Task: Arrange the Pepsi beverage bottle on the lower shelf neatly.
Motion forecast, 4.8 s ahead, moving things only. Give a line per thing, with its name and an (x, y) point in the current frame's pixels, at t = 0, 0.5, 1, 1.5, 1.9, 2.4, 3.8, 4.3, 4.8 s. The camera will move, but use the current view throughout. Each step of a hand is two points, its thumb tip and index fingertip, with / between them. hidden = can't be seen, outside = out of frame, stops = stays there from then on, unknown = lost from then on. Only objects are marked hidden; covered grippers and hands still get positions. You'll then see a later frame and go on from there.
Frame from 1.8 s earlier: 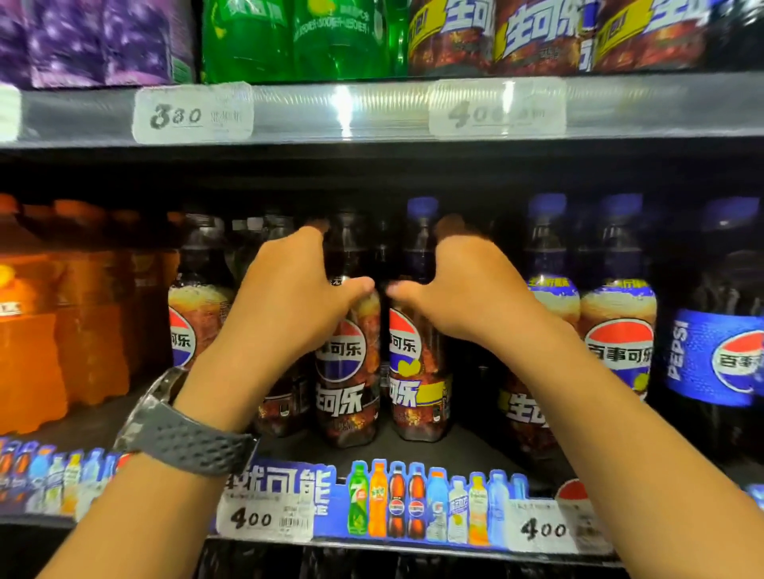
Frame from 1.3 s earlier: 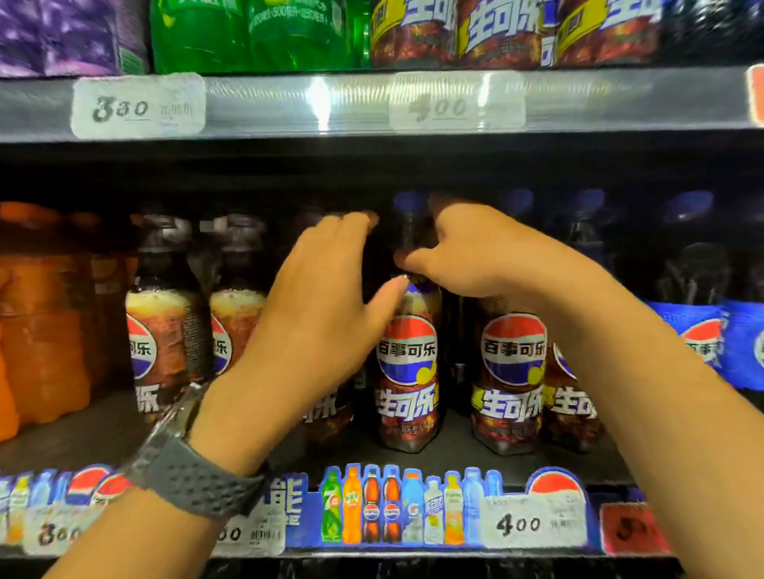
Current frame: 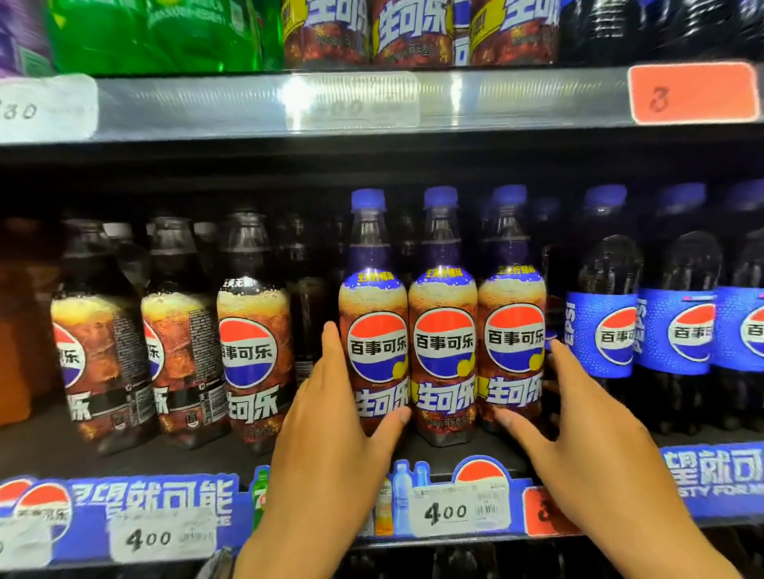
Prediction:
blue-capped lemon Pepsi bottle: (374, 328) (402, 331) stops
blue-capped lemon Pepsi bottle: (511, 320) (538, 323) stops
black-capped Pepsi bottle: (99, 343) (99, 343) (92, 342) (83, 347) (86, 348) (106, 347) (125, 343) (109, 343) (125, 370)
black-capped Pepsi bottle: (183, 338) (183, 338) (183, 338) (183, 338) (192, 341) (190, 344) (211, 339) (194, 340) (193, 367)
black-capped Pepsi bottle: (254, 338) (254, 338) (257, 339) (245, 341) (228, 344) (228, 344) (257, 339) (265, 362) (265, 362)
left hand: (414, 405)/(334, 308) (91, 369)/(34, 323) (114, 394)/(90, 330) (100, 408)/(79, 330) (80, 248)/(102, 244) (107, 260)/(118, 247) (107, 427)/(132, 364) (80, 410)/(94, 333) (20, 401)/(18, 348)
right hand: (492, 417)/(522, 350) (220, 430)/(290, 329) (219, 400)/(292, 317) (217, 388)/(279, 308) (105, 237)/(169, 242) (126, 244)/(176, 265) (212, 416)/(259, 333) (134, 281)/(179, 279) (62, 299)/(109, 251)

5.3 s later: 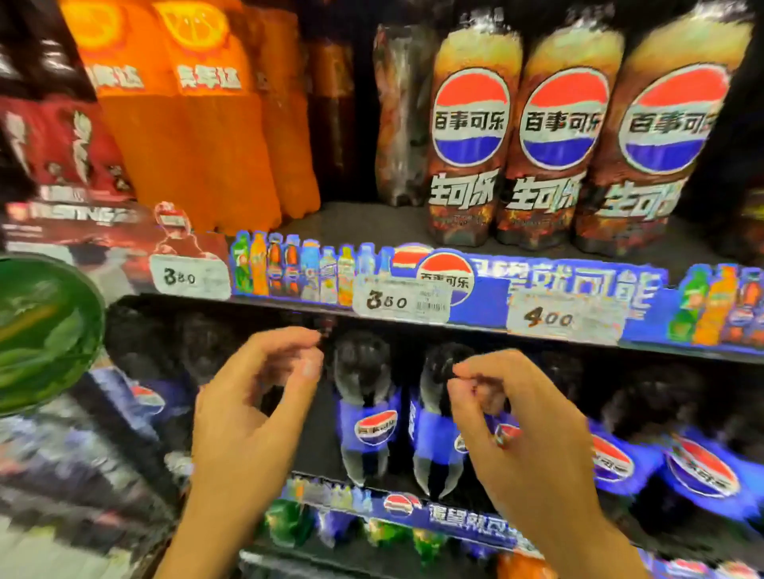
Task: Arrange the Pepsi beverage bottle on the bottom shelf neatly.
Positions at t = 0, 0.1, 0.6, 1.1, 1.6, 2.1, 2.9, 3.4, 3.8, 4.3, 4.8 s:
blue-label Pepsi bottle: (365, 406) (365, 406) (365, 406) (365, 402) (364, 401) (363, 400) (346, 402) stops
left hand: (318, 361)/(320, 349) (307, 383)/(307, 372) (386, 467)/(345, 402) (381, 466)/(361, 405) (380, 471)/(358, 399) (377, 468)/(359, 402) (547, 386)/(525, 339) (585, 384)/(538, 329) (581, 397)/(528, 324) (638, 452)/(621, 385) outside
right hand: (456, 383)/(456, 379) (431, 400)/(436, 386) (440, 460)/(461, 441) (438, 388)/(493, 345) (411, 342)/(444, 311) (422, 357)/(458, 319) (662, 359)/(675, 314) (651, 376)/(643, 338) (639, 399)/(681, 346) outside outside

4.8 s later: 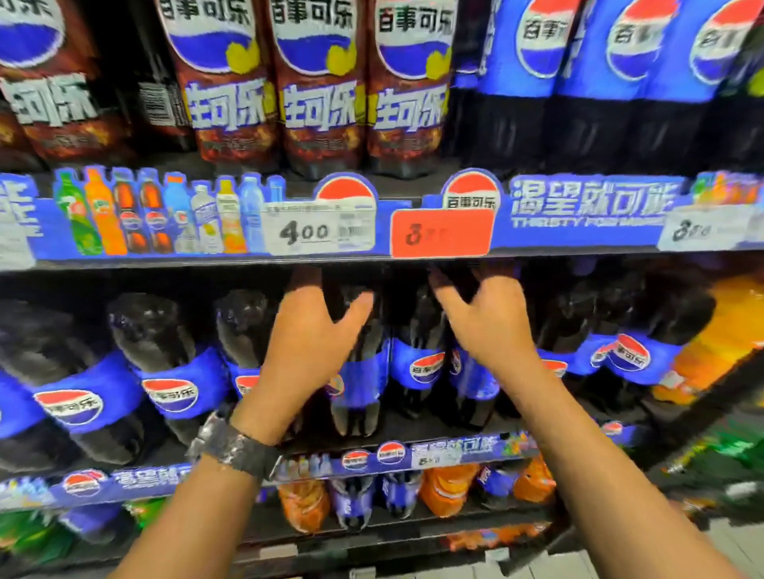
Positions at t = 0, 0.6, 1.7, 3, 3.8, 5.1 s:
blue-label Pepsi bottle: (480, 362) (480, 362) (480, 362) (494, 363) (491, 351) (491, 351)
left hand: (365, 299)/(339, 267) (374, 297)/(352, 252) (428, 327)/(413, 276) (446, 274)/(431, 245) (512, 374)/(499, 332) (674, 318)/(671, 291)
right hand: (437, 273)/(455, 256) (403, 278)/(418, 245) (423, 280)/(421, 260) (502, 289)/(483, 253) (612, 354)/(614, 340) (652, 273)/(634, 269)

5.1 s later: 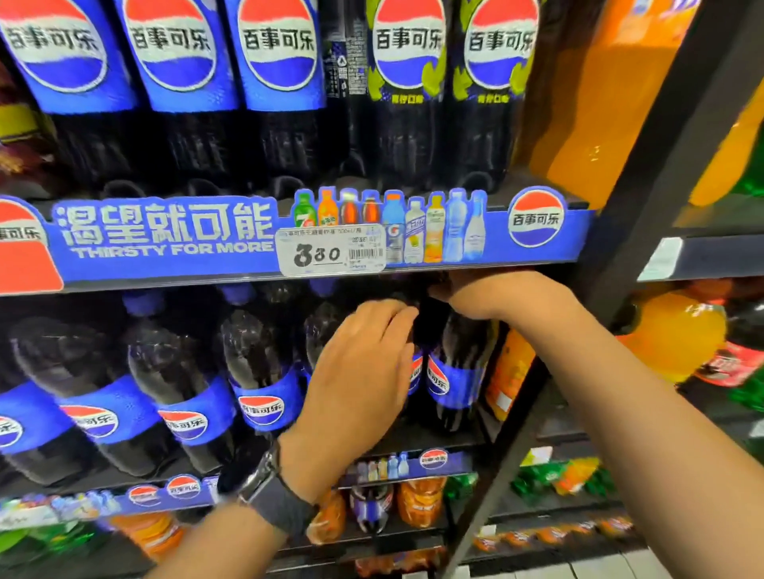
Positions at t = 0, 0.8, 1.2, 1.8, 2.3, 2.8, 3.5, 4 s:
left hand: (407, 344)/(410, 314) (437, 322)/(414, 314) (421, 272)/(412, 251) (438, 300)/(407, 268) (441, 309)/(408, 266) (432, 331)/(413, 256) (426, 350)/(398, 278) (379, 524)/(382, 517)
right hand: (430, 291)/(432, 285) (456, 292)/(467, 313) (466, 301)/(470, 313) (458, 287)/(465, 285) (454, 281)/(463, 285) (451, 293)/(459, 318) (442, 315)/(470, 315) (442, 477)/(440, 473)

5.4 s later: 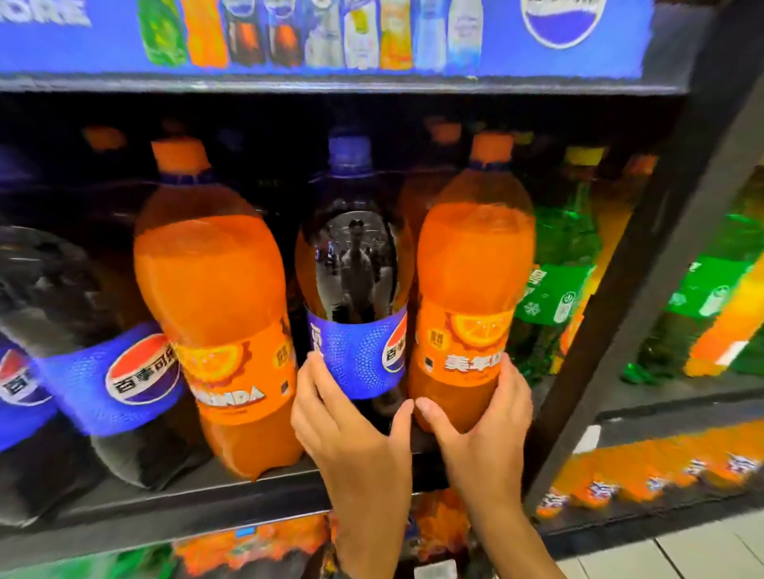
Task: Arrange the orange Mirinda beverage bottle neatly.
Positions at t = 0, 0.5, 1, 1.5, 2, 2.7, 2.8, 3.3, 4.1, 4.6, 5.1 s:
large Pepsi bottle: (356, 298) (354, 298) (347, 312) (350, 306) (350, 322) stops
large orange Mirinda bottle: (224, 316) (224, 316) (224, 316) (222, 322) (222, 323) (225, 328) (224, 326) (157, 357) (199, 345) (191, 346) (209, 335)
left hand: (413, 402)/(317, 353) (419, 405)/(321, 338) (315, 427)/(256, 366) (272, 443)/(186, 385) (274, 444)/(183, 385) (229, 483)/(207, 422) (207, 468)/(179, 413) (116, 432)/(90, 374) (116, 311)/outside stops
right hand: (421, 401)/(499, 353) (419, 399)/(501, 357) (376, 427)/(432, 361) (323, 417)/(398, 349) (271, 460)/(291, 406) (268, 452)/(282, 396) (271, 454)/(283, 392) (141, 239)/(192, 189) (81, 237)/(222, 179) (95, 248)/(238, 219) (127, 252)/(232, 226)

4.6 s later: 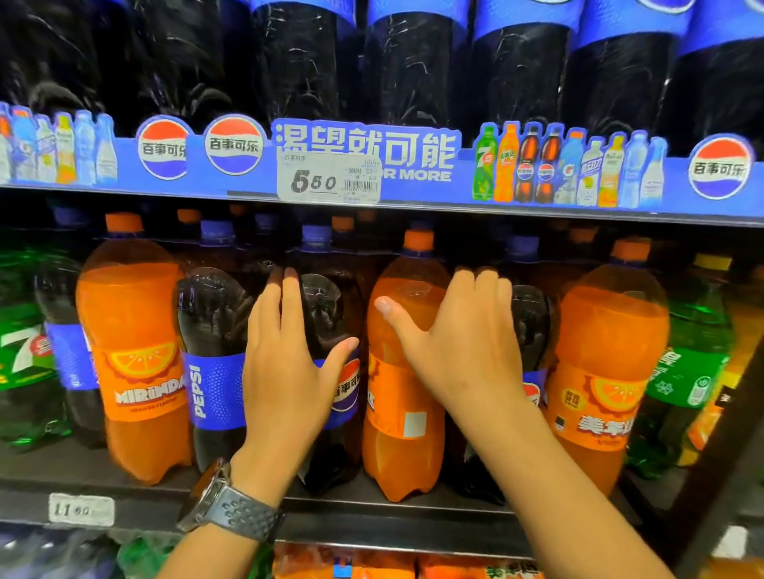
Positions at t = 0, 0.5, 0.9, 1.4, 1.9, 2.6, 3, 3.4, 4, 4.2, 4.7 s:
large Pepsi bottle: (215, 361) (215, 361) (215, 361) (215, 361) (233, 356) (234, 358) (232, 365) (242, 360) (240, 354) (246, 354) (276, 362)
large orange Mirinda bottle: (134, 355) (134, 355) (134, 355) (134, 355) (134, 355) (134, 355) (134, 355) (134, 355) (134, 344) (132, 339) (138, 341)
left hand: (350, 335)/(285, 272) (349, 335)/(284, 274) (348, 336)/(284, 274) (306, 341)/(267, 283) (255, 386)/(163, 316) (271, 410)/(184, 372) (268, 416)/(186, 372) (252, 425)/(191, 380) (139, 406)/(111, 334) (140, 407)/(103, 339) (124, 423)/(96, 355)
right hand: (384, 292)/(450, 284) (387, 297)/(438, 288) (394, 293)/(443, 271) (388, 286)/(432, 245) (300, 231)/(297, 223) (293, 228)/(315, 232) (294, 233)/(309, 238) (293, 240)/(320, 230) (196, 396)/(245, 329) (193, 396)/(233, 342) (201, 444)/(260, 404)

